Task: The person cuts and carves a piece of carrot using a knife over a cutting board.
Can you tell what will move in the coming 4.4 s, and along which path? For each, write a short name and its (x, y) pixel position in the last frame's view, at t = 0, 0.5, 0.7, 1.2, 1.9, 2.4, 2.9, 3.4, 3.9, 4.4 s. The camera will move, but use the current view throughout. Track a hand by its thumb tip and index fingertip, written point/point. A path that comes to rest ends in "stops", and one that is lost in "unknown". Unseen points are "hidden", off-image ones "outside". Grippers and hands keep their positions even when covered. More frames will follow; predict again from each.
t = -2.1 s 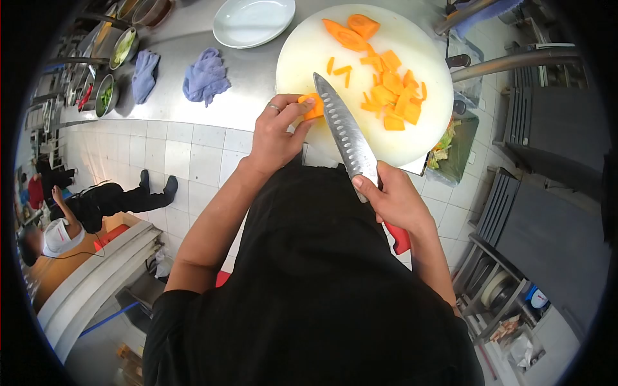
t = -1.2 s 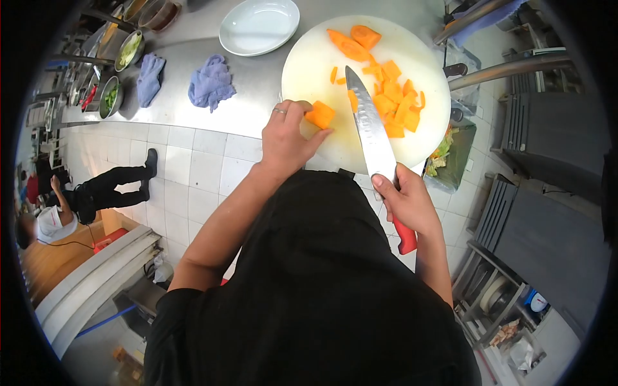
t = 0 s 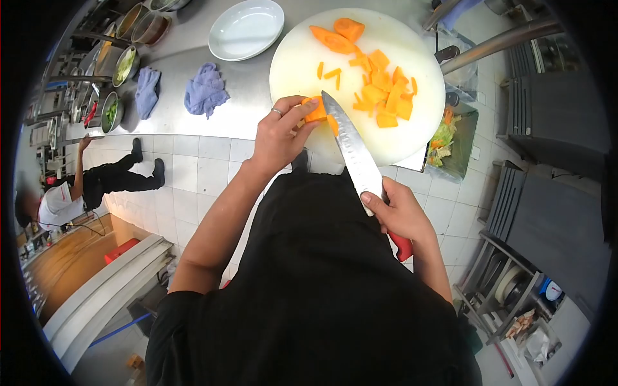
red-handled chef's knife: (363, 172) (365, 172) (363, 168) (358, 161) (357, 160) (357, 161) (361, 156) (389, 147) (361, 175) (360, 171)
right hand: (363, 193)/(368, 196) (365, 192)/(370, 196) (362, 189)/(368, 193) (355, 182)/(363, 185) (353, 180)/(367, 184) (355, 179)/(373, 184) (361, 176)/(374, 179) (372, 169)/(385, 180) (357, 190)/(363, 196) (356, 189)/(361, 192)

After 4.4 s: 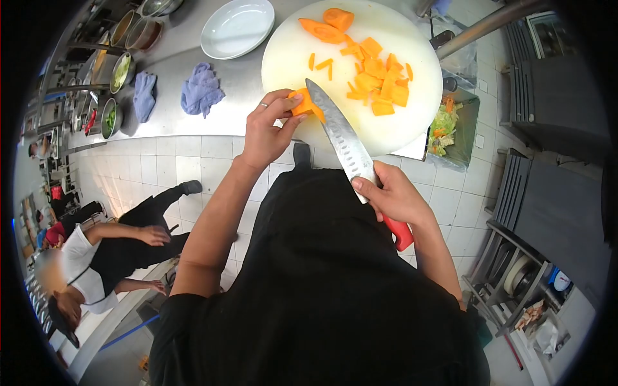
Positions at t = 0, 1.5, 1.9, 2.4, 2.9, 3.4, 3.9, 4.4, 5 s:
red-handled chef's knife: (356, 161) (371, 137) (361, 140) (362, 157) (360, 156) (354, 152) (369, 145) (373, 145) (385, 134)
flower-shaped carrot piece: (301, 101) (286, 91) (288, 96) (295, 100) (296, 100) (299, 100) (295, 100) (293, 99) (277, 93)
left hand: (302, 112)/(302, 95) (288, 94)/(281, 70) (294, 106)/(282, 76) (295, 112)/(290, 87) (297, 113)/(289, 90) (298, 112)/(290, 90) (294, 107)/(286, 87) (288, 99)/(285, 85) (373, 141)/(365, 79)
right hand: (353, 180)/(359, 182) (363, 162)/(378, 164) (351, 169)/(362, 168) (354, 183)/(361, 180) (353, 182)/(362, 182) (341, 173)/(354, 175) (357, 167)/(366, 177) (361, 171)/(368, 173) (373, 163)/(378, 161)

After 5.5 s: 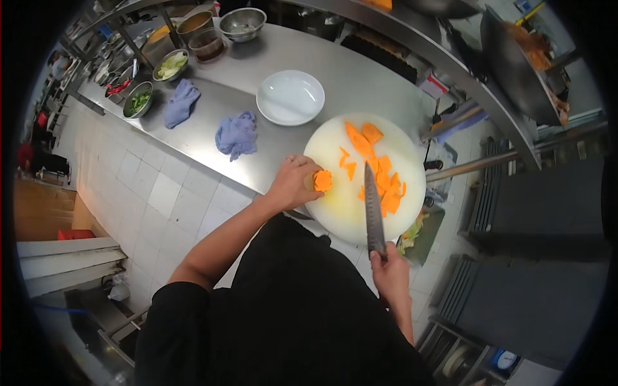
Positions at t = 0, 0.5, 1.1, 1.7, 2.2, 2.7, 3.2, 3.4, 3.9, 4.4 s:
red-handled chef's knife: (375, 232) (349, 185) (349, 190) (349, 190) (349, 190) (349, 190) (349, 190) (349, 190) (349, 189) (347, 213)
flower-shaped carrot piece: (323, 180) (296, 131) (315, 155) (279, 142) outside outside stops
left hand: (317, 191)/(320, 165) (291, 145)/(297, 113) (310, 176)/(314, 131) (246, 250)/(229, 237) (229, 252)/(222, 251) (206, 235)/(200, 234) (216, 213)/(210, 216) (233, 193)/(223, 192) outside/(362, 379) (380, 147)/(375, 125)
right hand: (374, 251)/(380, 247) (349, 215)/(353, 195) (316, 162)/(316, 138) (283, 153)/(278, 132) outside outside (267, 179)/(278, 175) (318, 216)/(329, 209) (357, 224)/(367, 206) (367, 232)/(365, 226)

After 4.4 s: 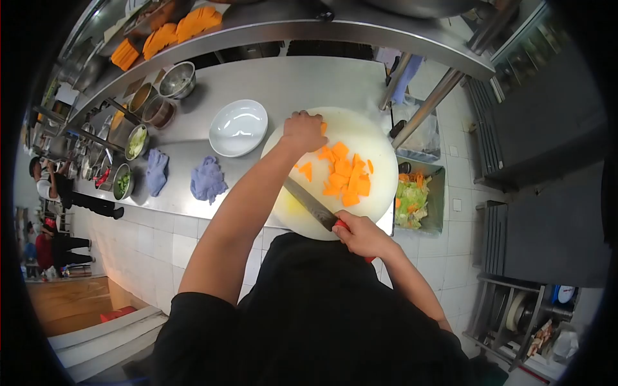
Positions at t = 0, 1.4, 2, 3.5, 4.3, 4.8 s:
red-handled chef's knife: (321, 213) (334, 233) (336, 236) (350, 237) (349, 218) (345, 235)
thick angled carrot chunk: (317, 127) (293, 208) (294, 208) (304, 210) (302, 202) (298, 203)
left hand: (325, 137)/(314, 118) (291, 209)/(290, 197) (290, 209)/(290, 199) (298, 208)/(304, 195) (302, 208)/(293, 191) (303, 212)/(289, 204)
right hand: (335, 227)/(336, 221) (342, 267)/(348, 257) (340, 266)/(344, 260) (370, 261)/(374, 252) (369, 252)/(369, 232) (377, 269)/(361, 241)

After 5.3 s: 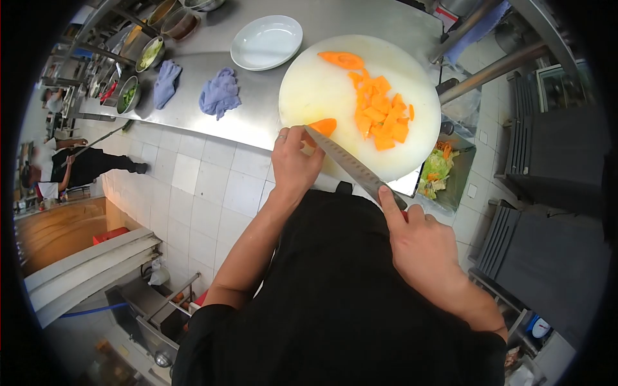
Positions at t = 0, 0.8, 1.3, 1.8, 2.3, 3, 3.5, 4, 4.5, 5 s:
red-handled chef's knife: (367, 179) (366, 158) (381, 178) (378, 190) (376, 193) (368, 187) (367, 185) (360, 183) (378, 177) (373, 191)
thick angled carrot chunk: (320, 130) (320, 130) (328, 134) stops
left hand: (322, 142)/(311, 132) (322, 139)/(308, 126) (327, 131)/(318, 143) (329, 134)/(333, 124) stops
right hand: (402, 229)/(388, 189) (399, 194)/(391, 168) (394, 216)/(395, 195) (391, 234)/(398, 225) (391, 240)/(399, 233) (384, 235)/(393, 229) (381, 229)/(390, 222) (368, 215)/(376, 209) (387, 208)/(394, 205) (383, 228)/(393, 223)

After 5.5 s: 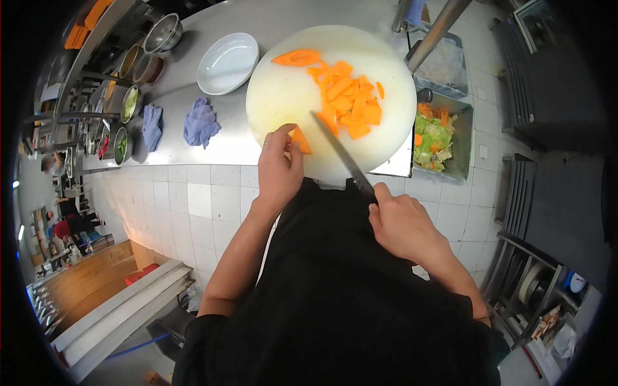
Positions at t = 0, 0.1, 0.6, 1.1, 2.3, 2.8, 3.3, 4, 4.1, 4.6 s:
red-handled chef's knife: (357, 174) (360, 173) (354, 190) (350, 189) (368, 162) (371, 174) (365, 181) stops
thick angled carrot chunk: (298, 141) (300, 142) (302, 141) (301, 142) (309, 140) (311, 141) (307, 155) (305, 151) stops
left hand: (294, 140)/(295, 127) (291, 143)/(293, 129) (293, 140)/(297, 130) (293, 143)/(298, 132) (304, 134)/(305, 123) (314, 151)/(303, 130) (313, 152)/(306, 140) (312, 150)/(304, 138) stops
right hand: (372, 208)/(381, 202) (374, 208)/(385, 202) (371, 221)/(380, 216) (375, 234)/(383, 224) (379, 192)/(388, 186) (386, 204)/(392, 192) (399, 216)/(384, 187) stops

